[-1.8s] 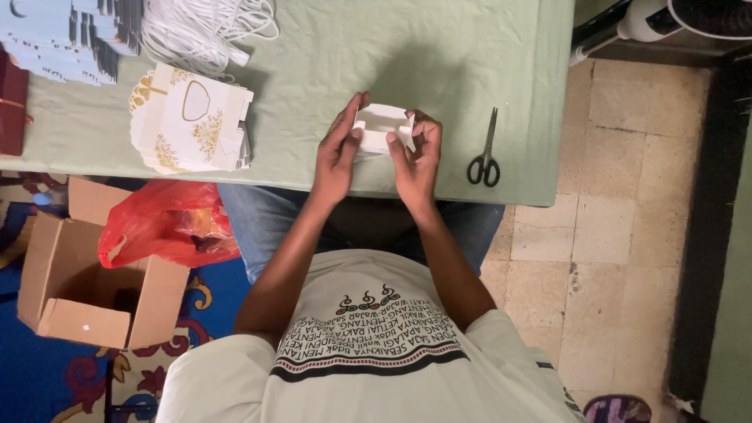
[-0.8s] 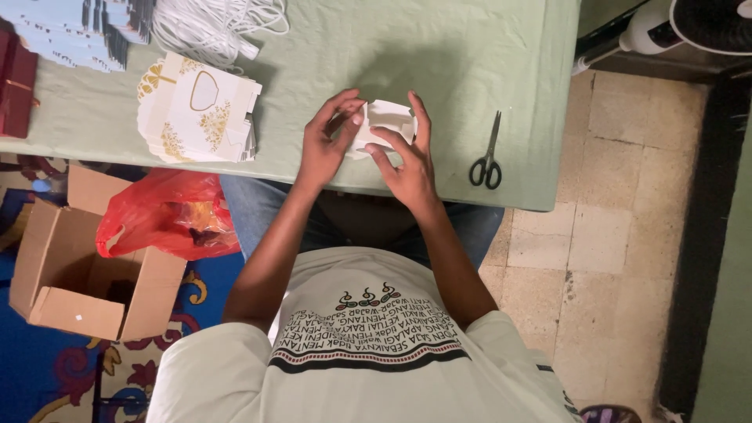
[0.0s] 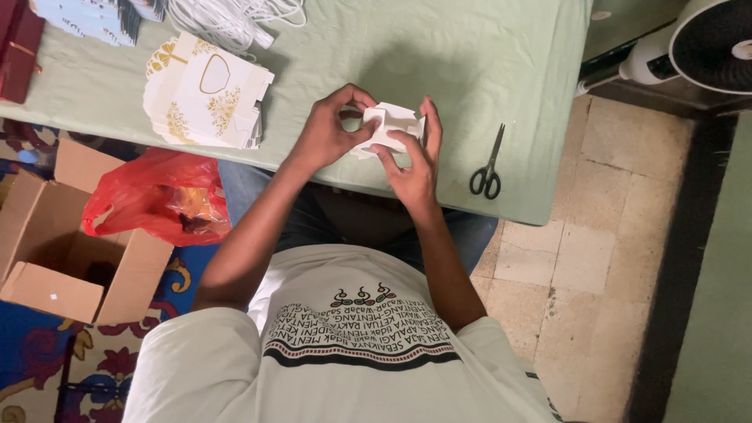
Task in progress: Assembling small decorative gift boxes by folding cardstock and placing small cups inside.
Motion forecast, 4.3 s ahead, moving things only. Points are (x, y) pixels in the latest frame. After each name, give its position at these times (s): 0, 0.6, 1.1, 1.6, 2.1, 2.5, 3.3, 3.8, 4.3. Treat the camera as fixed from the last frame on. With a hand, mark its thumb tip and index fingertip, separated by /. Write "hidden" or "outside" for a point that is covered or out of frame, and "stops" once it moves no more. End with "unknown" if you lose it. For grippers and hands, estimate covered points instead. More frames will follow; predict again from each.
left hand: (378, 125)/(374, 107) (371, 125)/(383, 119) (373, 123)/(383, 102) (379, 132)/(387, 118) (383, 133)/(394, 128) (400, 137)/(399, 130) (396, 137)/(399, 136) (405, 142)/(398, 134) (405, 142)/(398, 135)
right hand: (373, 145)/(388, 133) (372, 148)/(388, 132) (373, 148)/(388, 135) (376, 147)/(393, 130) (420, 140)/(432, 128) (414, 132)/(418, 113) (413, 132)/(416, 120) (410, 125)/(423, 118) (408, 126)/(422, 120)

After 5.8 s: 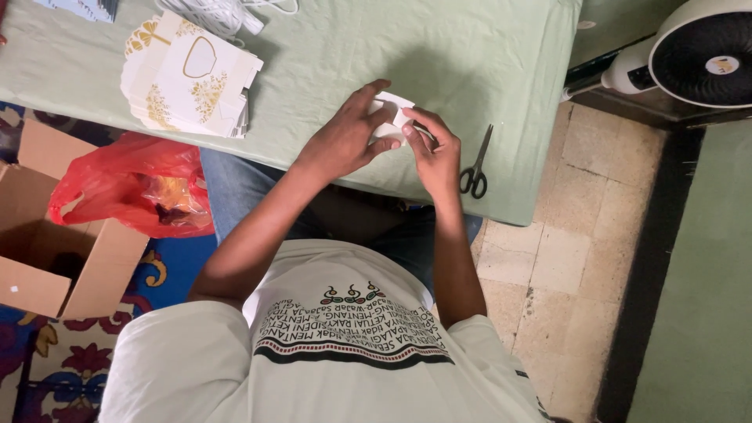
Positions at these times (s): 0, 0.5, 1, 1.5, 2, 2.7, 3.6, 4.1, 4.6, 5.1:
small white and gold cardstock gift box: (392, 118) (391, 118) (386, 121) (388, 125) (382, 122) (382, 125) (380, 129) stops
left hand: (401, 143)/(390, 118) (397, 134)/(391, 119) (382, 115)/(367, 70) (375, 110)/(382, 100) (372, 105)/(354, 88) (393, 155)/(397, 112) (392, 152)/(392, 134) (393, 152)/(390, 117) (381, 131)/(373, 119) (379, 142)/(365, 111)
right hand: (407, 126)/(404, 111) (403, 129)/(400, 115) (404, 130)/(421, 119) (409, 116)/(412, 103) (407, 119)/(402, 102) (403, 132)/(408, 114) (401, 133)/(399, 114) (404, 128)/(396, 106) (396, 130)/(404, 128) (393, 139)/(405, 149)

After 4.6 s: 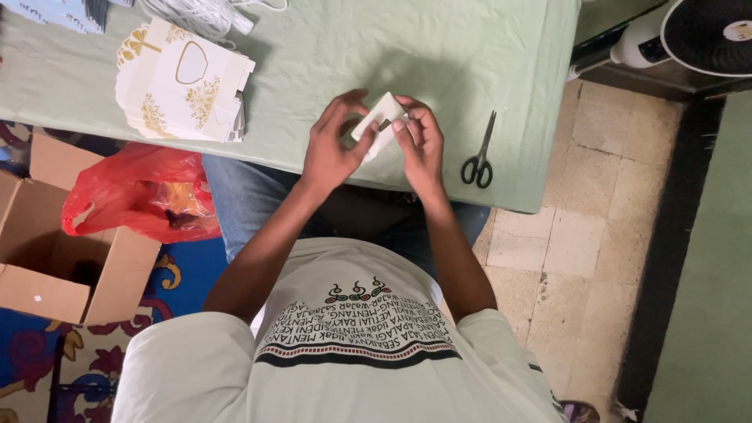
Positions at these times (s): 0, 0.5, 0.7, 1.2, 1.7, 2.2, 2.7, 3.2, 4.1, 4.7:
small white and gold cardstock gift box: (380, 125) (377, 126) (375, 123) (386, 133) (392, 144) (392, 143) (395, 147) (392, 144) stops
left hand: (376, 125)/(368, 113) (376, 136)/(360, 105) (376, 132)/(359, 99) (387, 134)/(378, 110) (391, 144)/(385, 123) (385, 144)/(384, 117) (396, 173)/(388, 105) (399, 172)/(400, 119) (400, 175)/(402, 127) (397, 176)/(397, 126)
right hand: (393, 122)/(401, 120) (389, 132)/(403, 142) (386, 139)/(391, 121) (394, 148)/(392, 153) (403, 151)/(418, 142) (395, 156)/(416, 133) (394, 159)/(406, 149) (389, 169)/(402, 141) (394, 173)/(400, 145) (391, 163)/(395, 143)

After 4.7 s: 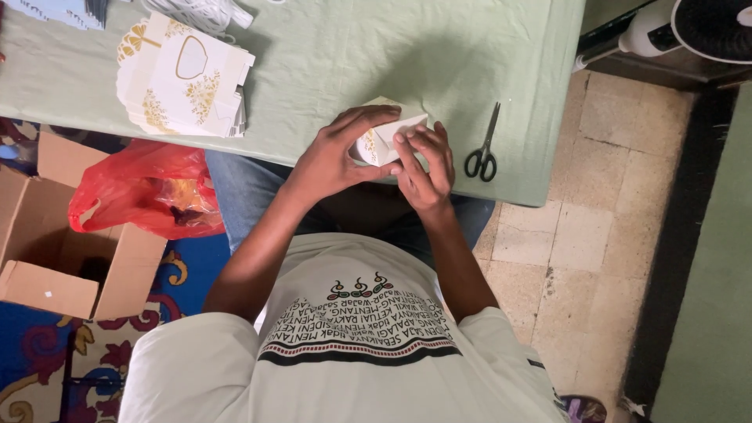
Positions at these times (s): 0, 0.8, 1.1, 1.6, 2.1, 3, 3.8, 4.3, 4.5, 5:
small white and gold cardstock gift box: (388, 136) (388, 141) (386, 140) (382, 119) (367, 113) (367, 111) (370, 111) (366, 105) stops
left hand: (398, 169)/(397, 119) (397, 175)/(396, 119) (395, 176)/(393, 117) (394, 164)/(379, 106) (386, 152)/(373, 112) (368, 132)/(372, 108) (370, 134)/(367, 115) (365, 133)/(368, 109) (366, 129)/(369, 107) (366, 116)/(374, 103)
right hand: (393, 157)/(396, 136) (384, 161)/(395, 143) (378, 163)/(395, 143) (402, 164)/(418, 136) (396, 127)/(402, 128) (391, 137)/(396, 131) (388, 133)/(398, 124) (386, 127)/(394, 122) (386, 124)/(395, 118) (386, 116)/(393, 119)

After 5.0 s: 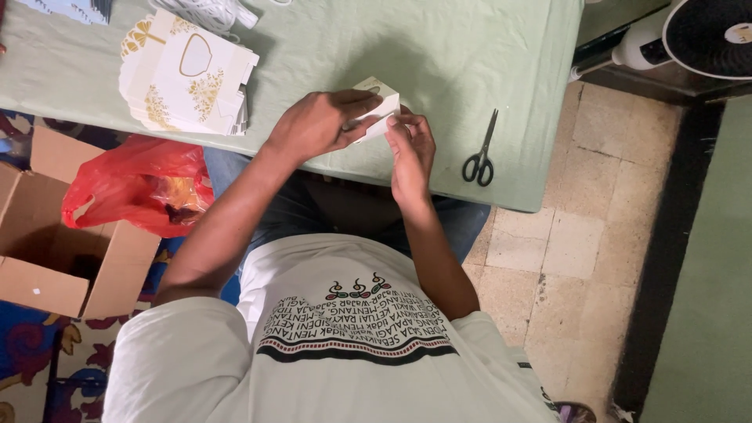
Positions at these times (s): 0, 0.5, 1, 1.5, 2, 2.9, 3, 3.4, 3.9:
left hand: (370, 119)/(378, 107) (370, 122)/(386, 96) (343, 126)/(382, 78) (358, 139)/(384, 93) (359, 142)/(381, 96) (361, 141)/(382, 97) (363, 143)/(383, 97) (367, 139)/(382, 94) (369, 139)/(382, 96)
right hand: (389, 120)/(396, 122) (396, 116)/(408, 122) (396, 118)/(403, 123) (390, 122)/(397, 131) (390, 123)/(395, 124) (389, 121)/(399, 114) (389, 122)/(400, 113) (370, 135)/(368, 120) (370, 137)/(367, 124)

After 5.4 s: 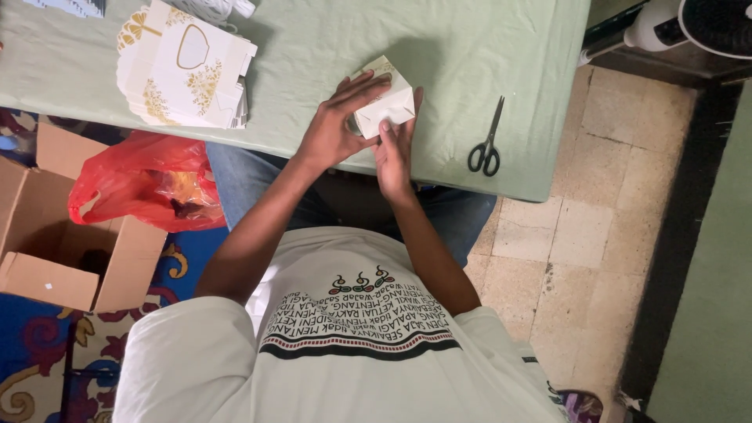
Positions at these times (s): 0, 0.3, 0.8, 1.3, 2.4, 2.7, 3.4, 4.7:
small white and gold cardstock gift box: (383, 99) (386, 101) (387, 100) (389, 99) (382, 118) (381, 120) (379, 130) (384, 110)
left hand: (389, 135)/(388, 85) (387, 136)/(393, 91) (389, 137)/(392, 89) (389, 133)/(391, 81) (392, 116)/(386, 79) (386, 112)/(386, 100) (388, 121)/(389, 104) (393, 124)/(378, 65)
right hand: (386, 122)/(418, 91) (395, 119)/(401, 97) (396, 115)/(400, 98) (391, 121)/(404, 95) (401, 116)/(408, 89) (397, 116)/(398, 98) (398, 116)/(402, 107) (397, 126)/(408, 103)

